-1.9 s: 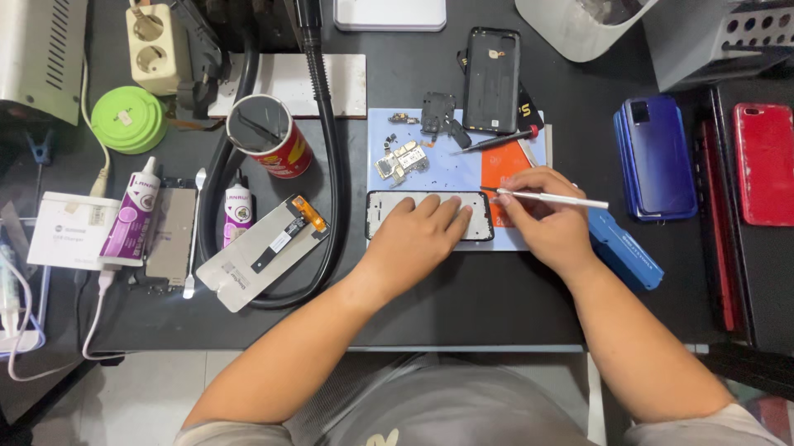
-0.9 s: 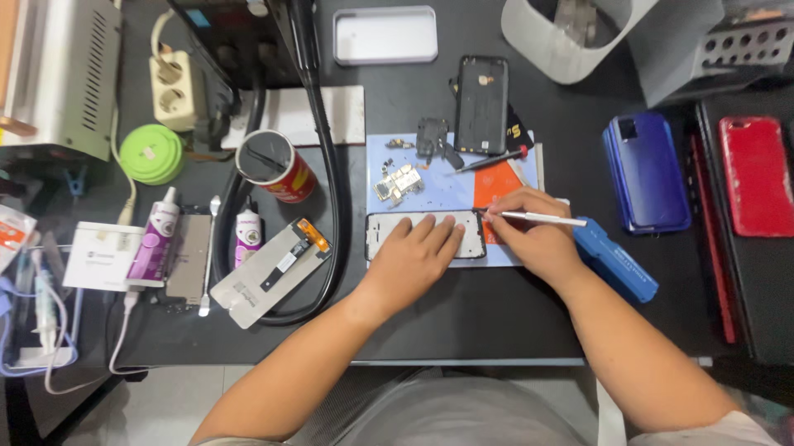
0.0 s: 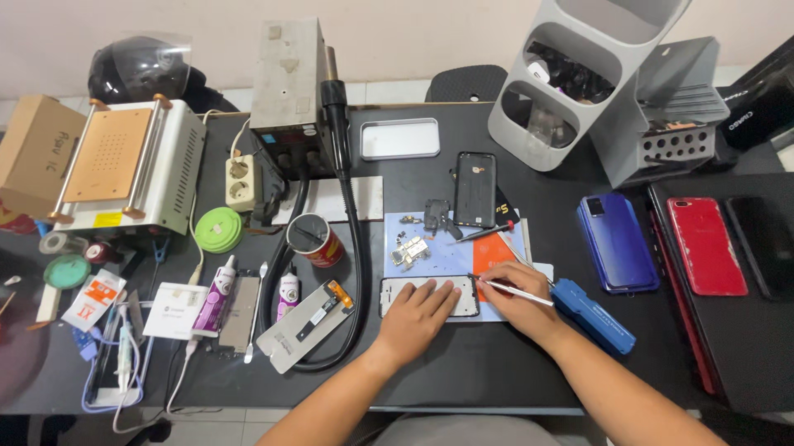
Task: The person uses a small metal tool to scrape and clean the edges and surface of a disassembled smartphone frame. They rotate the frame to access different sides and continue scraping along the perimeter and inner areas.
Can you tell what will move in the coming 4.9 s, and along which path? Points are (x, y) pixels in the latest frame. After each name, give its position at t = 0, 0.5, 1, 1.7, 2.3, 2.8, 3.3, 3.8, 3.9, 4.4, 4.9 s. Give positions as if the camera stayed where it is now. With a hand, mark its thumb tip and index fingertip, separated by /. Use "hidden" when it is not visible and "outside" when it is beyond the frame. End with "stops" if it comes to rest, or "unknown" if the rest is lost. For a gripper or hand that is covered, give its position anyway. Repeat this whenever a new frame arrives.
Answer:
slim silver metal scraping tool: (515, 291) (508, 314) (518, 322) (545, 277) (513, 277) (516, 275) (517, 272) (515, 273) (516, 273) (517, 274) (509, 275)
right hand: (481, 283)/(485, 278) (479, 289)/(483, 282) (483, 302)/(493, 295) (556, 261)/(548, 222) (488, 280)/(478, 270) (489, 280)/(487, 273) (489, 280)/(484, 271) (490, 279)/(483, 270) (491, 278)/(484, 270) (492, 277)/(487, 271) (475, 277)/(477, 262)

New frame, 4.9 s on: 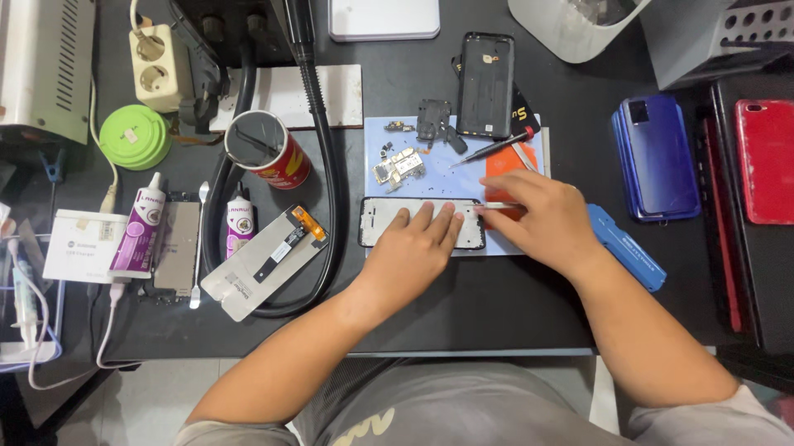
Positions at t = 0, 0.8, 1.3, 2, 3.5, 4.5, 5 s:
right hand: (483, 210)/(487, 191) (480, 210)/(485, 200) (486, 213)/(490, 201) (484, 216)/(498, 207) (501, 202)/(498, 199) (496, 204)/(497, 204) (494, 205)/(492, 201)

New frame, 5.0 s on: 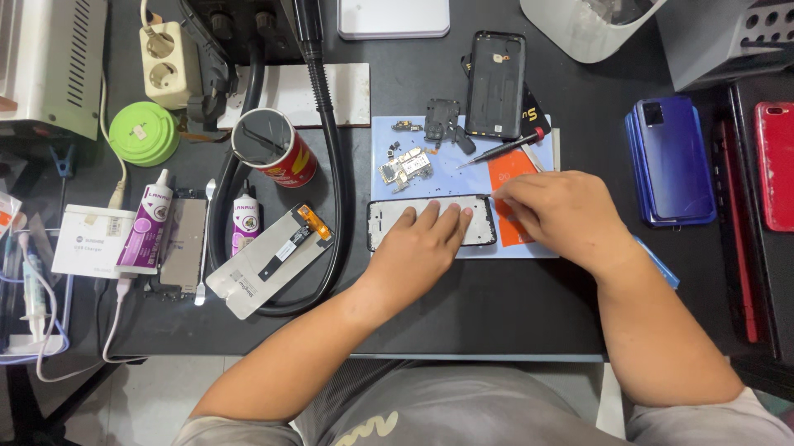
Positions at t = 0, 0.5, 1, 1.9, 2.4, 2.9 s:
slim silver metal scraping tool: (545, 197) (542, 195) (541, 189) (538, 191) (536, 192) (529, 201)
right hand: (505, 202)/(503, 197) (505, 203)/(503, 198) (506, 206)/(496, 196) (498, 204)/(489, 193) (500, 203)/(489, 194) (490, 208)/(487, 175)

